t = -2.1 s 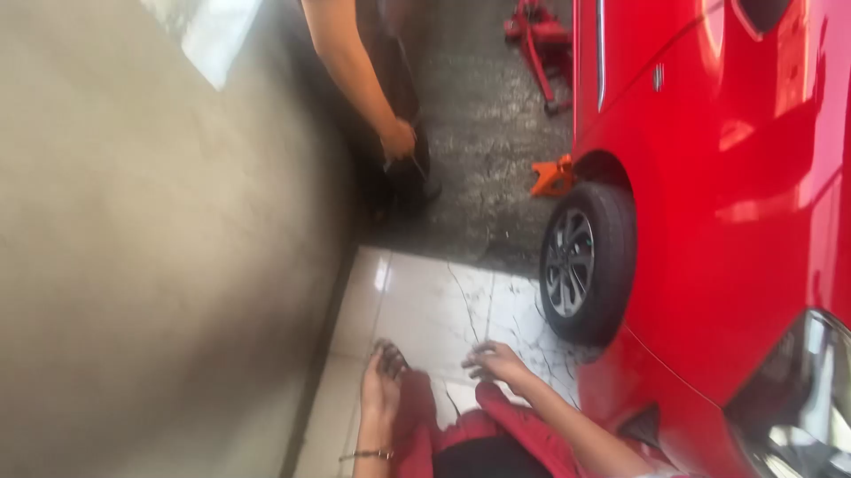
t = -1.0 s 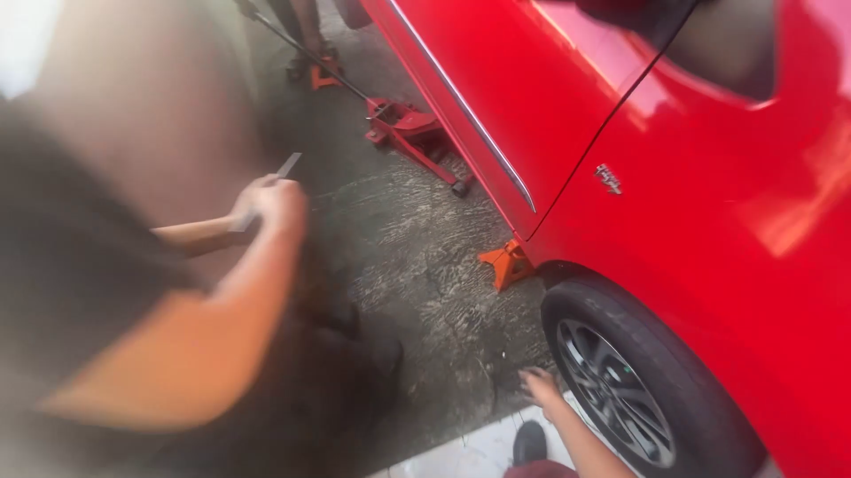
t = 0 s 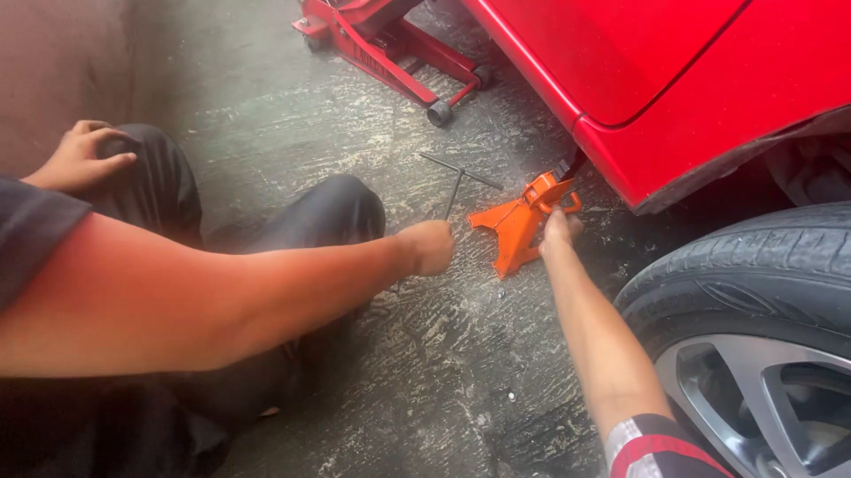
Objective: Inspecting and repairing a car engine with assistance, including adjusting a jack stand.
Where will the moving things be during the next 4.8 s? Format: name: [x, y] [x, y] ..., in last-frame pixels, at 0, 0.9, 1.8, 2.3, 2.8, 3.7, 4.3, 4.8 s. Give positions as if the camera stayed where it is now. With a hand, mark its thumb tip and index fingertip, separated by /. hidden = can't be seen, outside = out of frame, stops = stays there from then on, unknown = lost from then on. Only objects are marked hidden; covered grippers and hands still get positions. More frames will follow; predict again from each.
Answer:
orange jack stand: [523, 219] [522, 225] [488, 188] [489, 172] [506, 191] [464, 443] [405, 390] [405, 390]
left hand: [433, 260]/[427, 259] [433, 245]/[434, 242] [413, 269]/[414, 268] [426, 258]/[423, 250] [402, 284]/[395, 271] [349, 390]/[348, 382] outside [424, 466]/[411, 455]
right hand: [554, 203]/[552, 207] [572, 197]/[572, 195] [521, 119]/[575, 86] [562, 96]/[568, 101] [572, 120]/[561, 122] [507, 316]/[494, 318] [513, 475]/[503, 445] [502, 466]/[503, 450]

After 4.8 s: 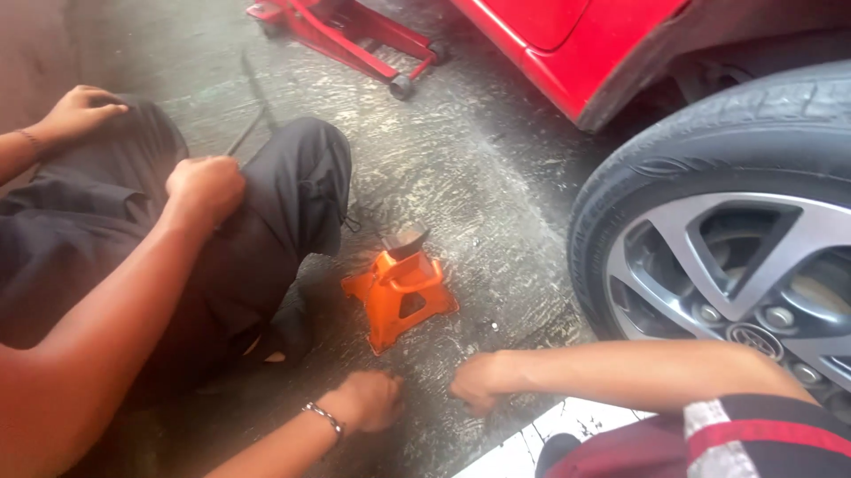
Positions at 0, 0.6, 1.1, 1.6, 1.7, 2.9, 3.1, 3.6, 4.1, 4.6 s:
orange jack stand: [400, 291] [400, 291] [400, 291] [400, 291] [400, 291] [421, 316] stops
left hand: [398, 409]/[384, 402] [396, 401]/[394, 381] [402, 404]/[397, 380] [422, 319]/[423, 318] [415, 279]/[417, 269] [416, 274]/[402, 270] stops
right hand: [472, 410]/[472, 399] [458, 406]/[453, 391] [461, 404]/[455, 388] [456, 320]/[465, 321] [460, 270]/[466, 272] [425, 262]/[424, 242] stops

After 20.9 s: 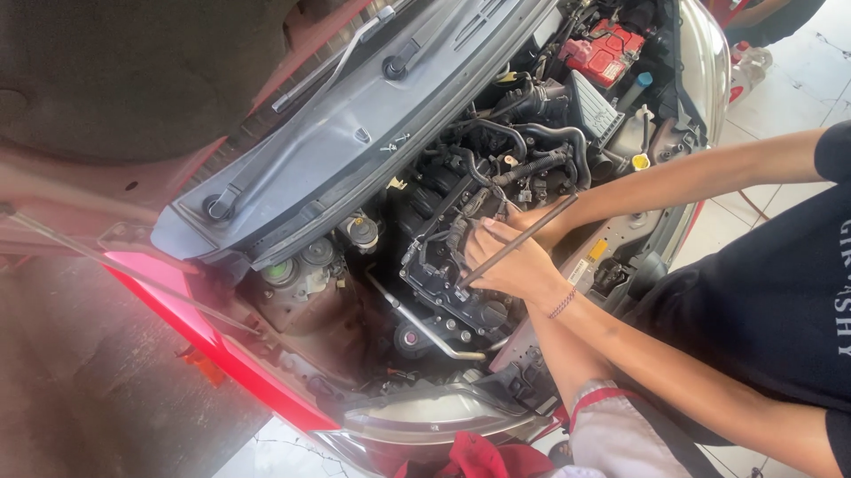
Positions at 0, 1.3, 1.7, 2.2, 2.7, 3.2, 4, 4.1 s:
right hand: [480, 263]/[473, 241] [509, 262]/[501, 252] [506, 237]/[507, 231] [485, 224]/[488, 225] [504, 219]/[500, 206] [507, 212]/[495, 203] stops

